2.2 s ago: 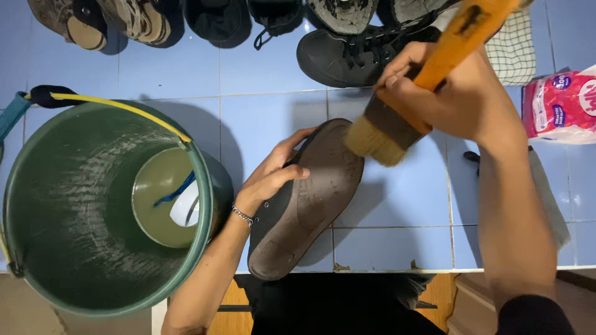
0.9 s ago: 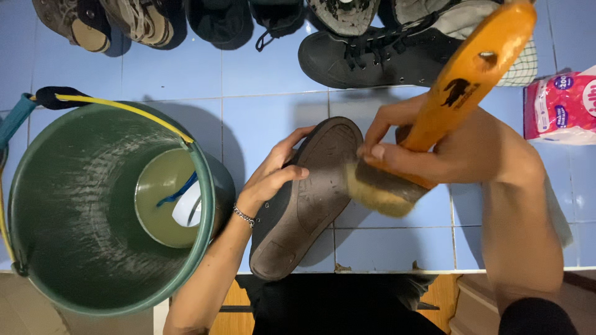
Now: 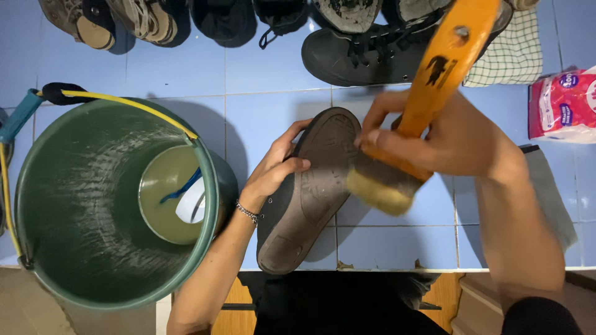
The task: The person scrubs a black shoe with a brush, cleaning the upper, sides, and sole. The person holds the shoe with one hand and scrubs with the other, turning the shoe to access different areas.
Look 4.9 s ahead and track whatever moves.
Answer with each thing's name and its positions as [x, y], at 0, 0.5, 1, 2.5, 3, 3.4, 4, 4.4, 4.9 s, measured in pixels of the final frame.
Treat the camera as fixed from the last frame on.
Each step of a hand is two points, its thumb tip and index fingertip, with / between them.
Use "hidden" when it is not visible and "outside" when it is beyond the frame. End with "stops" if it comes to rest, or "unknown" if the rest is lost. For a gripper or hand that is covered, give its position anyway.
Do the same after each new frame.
black shoe with brown sole: [310, 190] [309, 189] [310, 191] [306, 185] [304, 177] [307, 175] [306, 173] [306, 170] [307, 175]
wide brush with orange handle: [421, 112] [434, 97] [458, 85] [444, 107] [389, 126] [404, 177] [417, 171] [330, 227] [434, 139]
left hand: [308, 166]/[321, 129] [308, 171]/[322, 130] [308, 173]/[322, 130] [299, 163]/[312, 122] [295, 144]/[303, 114] [295, 137]/[299, 111] [293, 131]/[300, 109] [292, 129]/[298, 107] [298, 133]/[305, 112]
right hand: [369, 136]/[363, 142] [380, 117]/[376, 123] [398, 96]/[393, 103] [375, 100]/[373, 108] [332, 137]/[326, 143] [347, 170]/[347, 175] [353, 146]/[350, 153] [283, 252]/[298, 254] [370, 119]/[363, 131]

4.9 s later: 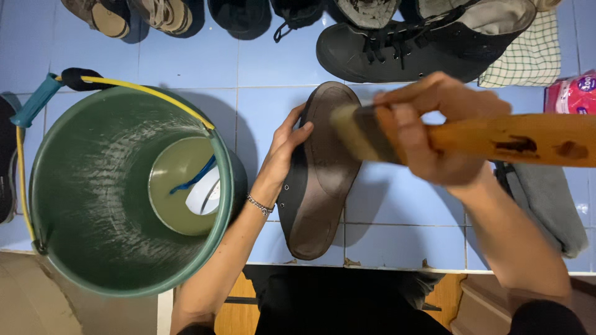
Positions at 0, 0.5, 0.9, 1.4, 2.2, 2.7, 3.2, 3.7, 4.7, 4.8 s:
black shoe with brown sole: [319, 170] [320, 168] [325, 182] [320, 185] [324, 203] [325, 203] [325, 191] [320, 188] [321, 183] [321, 180]
wide brush with orange handle: [456, 136] [354, 204] [463, 129] [428, 138] [452, 123] [435, 163] [464, 116] [448, 159] [460, 131] [466, 127]
left hand: [311, 128]/[318, 108] [311, 129]/[319, 107] [322, 138]/[332, 118] [312, 129]/[332, 119] [331, 144]/[353, 139] [332, 144]/[351, 141] [321, 135]/[341, 126] [314, 131]/[332, 122] [302, 128]/[322, 113] [301, 127]/[321, 112]
right hand: [392, 114]/[382, 126] [309, 226]/[312, 229] [394, 108]/[393, 125] [358, 146]/[354, 156] [381, 132]/[383, 140] [377, 124]/[384, 141] [401, 104]/[413, 121] [380, 142]/[377, 157] [399, 121]/[396, 134] [412, 104]/[412, 119]

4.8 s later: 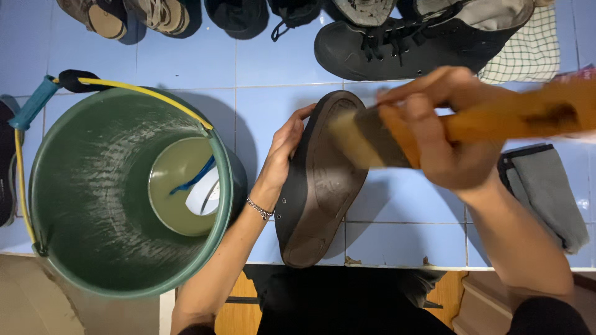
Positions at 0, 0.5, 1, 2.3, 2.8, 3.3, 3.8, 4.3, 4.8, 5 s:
black shoe with brown sole: [320, 180] [321, 180] [324, 179] [331, 194] [330, 195] [329, 195] [327, 193] [322, 191] stops
wide brush with orange handle: [464, 125] [444, 158] [479, 140] [490, 87] [475, 68] [488, 71] [498, 81] [488, 92] [501, 131] [493, 116]
left hand: [300, 126]/[320, 111] [302, 127]/[321, 112] [299, 125]/[318, 109] [330, 153]/[344, 128] [324, 145]/[344, 128] [321, 159]/[342, 128] [317, 155]/[338, 125] [325, 167]/[339, 124] [314, 158]/[334, 123] [311, 150]/[337, 128]
right hand: [410, 102]/[410, 117] [376, 151]/[364, 164] [465, 105]/[433, 92] [444, 59]/[449, 80] [436, 51]/[450, 78] [465, 41]/[470, 69] [466, 53]/[471, 80] [443, 76]/[442, 97] [441, 115]/[426, 129] [416, 107]/[418, 123]

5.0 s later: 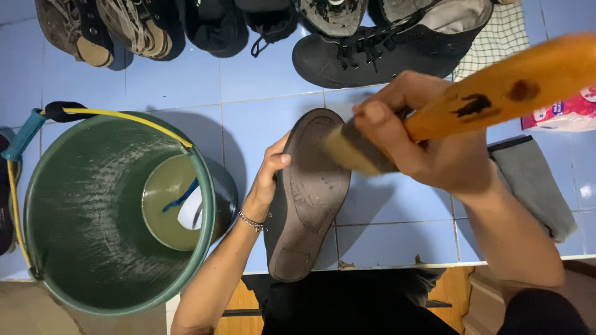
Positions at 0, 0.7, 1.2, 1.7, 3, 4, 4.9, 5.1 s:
wide brush with orange handle: [440, 117] [440, 110] [415, 119] [387, 164] [437, 61] [442, 82] [409, 147] [354, 185]
left hand: [291, 159]/[316, 136] [277, 154]/[300, 138] [277, 155]/[301, 140] [275, 153]/[299, 137] [288, 163]/[307, 134] [296, 165]/[320, 136] [276, 150]/[300, 127] [276, 151]/[298, 127]
right hand: [369, 114]/[376, 128] [375, 107]/[373, 113] [353, 134]/[360, 140] [330, 169]/[327, 178] [409, 42]/[423, 61] [394, 61]/[399, 83] [345, 164]/[357, 175] [306, 204]/[316, 202]

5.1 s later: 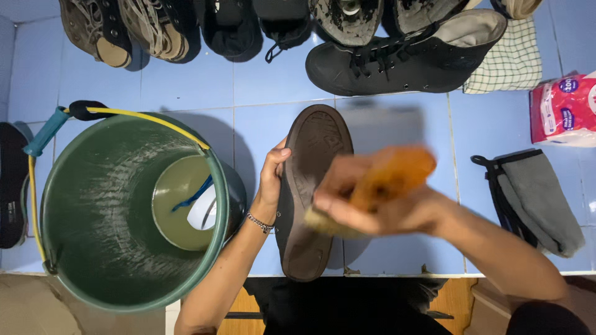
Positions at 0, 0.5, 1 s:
wide brush with orange handle: [369, 194] [420, 169] [486, 118]
left hand: [289, 156]/[310, 133] [294, 154]/[314, 128] [294, 153]/[298, 129]
right hand: [321, 210]/[330, 208] [352, 179]/[351, 185] [458, 85]/[438, 99]

